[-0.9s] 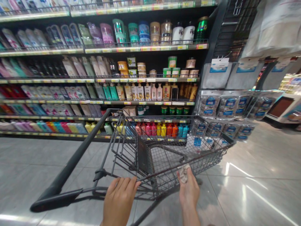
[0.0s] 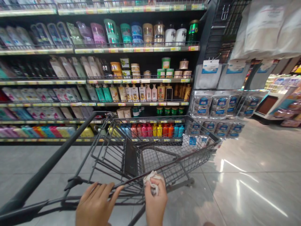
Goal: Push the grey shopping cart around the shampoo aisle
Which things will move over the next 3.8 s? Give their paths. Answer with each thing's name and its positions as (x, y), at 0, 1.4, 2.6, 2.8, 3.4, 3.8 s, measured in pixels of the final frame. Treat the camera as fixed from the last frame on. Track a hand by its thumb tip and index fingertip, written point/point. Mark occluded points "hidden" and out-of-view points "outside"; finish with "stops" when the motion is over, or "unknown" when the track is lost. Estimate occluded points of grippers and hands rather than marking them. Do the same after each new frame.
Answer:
grey wire shopping cart: (139, 160) (126, 154) (122, 145) (126, 142) (130, 136) (131, 134)
crumpled white wipe: (153, 181) hidden (154, 147) (149, 149) (149, 145) (151, 142)
left hand: (114, 192)/(118, 187) (100, 171)/(95, 174) (107, 154)/(101, 159) (108, 154)/(104, 158) unknown

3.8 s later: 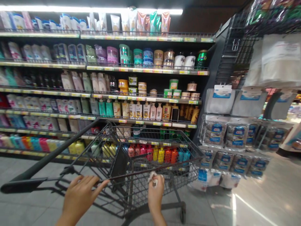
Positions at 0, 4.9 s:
crumpled white wipe: (153, 179) (167, 174)
right hand: (154, 181)/(153, 181) (168, 175)/(166, 171)

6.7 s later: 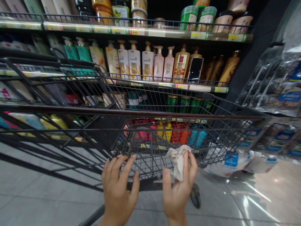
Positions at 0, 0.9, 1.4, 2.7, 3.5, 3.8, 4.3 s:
grey wire shopping cart: (134, 132) (127, 136) (126, 136) (121, 140) (120, 138) (120, 137) (117, 134)
crumpled white wipe: (178, 160) (150, 166) (153, 151) (159, 159) (156, 157) (159, 161) (118, 142)
left hand: (133, 171)/(135, 157) (130, 175)/(135, 160) (123, 177)/(130, 162) (101, 173)/(108, 167) (102, 174)/(108, 166) (102, 176)/(108, 166) (102, 178)/(108, 166)
right hand: (171, 169)/(187, 153) (149, 172)/(145, 164) (155, 158)/(148, 151) (157, 158)/(161, 157) (157, 164)/(151, 162) (159, 163)/(155, 163) (120, 153)/(106, 150)

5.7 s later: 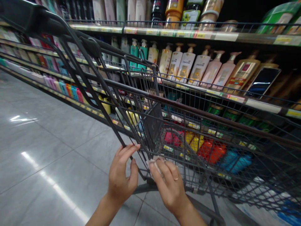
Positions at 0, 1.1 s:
crumpled white wipe: (153, 163) (157, 174)
left hand: (133, 161)/(136, 149) (127, 155)/(124, 140)
right hand: (158, 178)/(150, 167) (157, 183)/(152, 177)

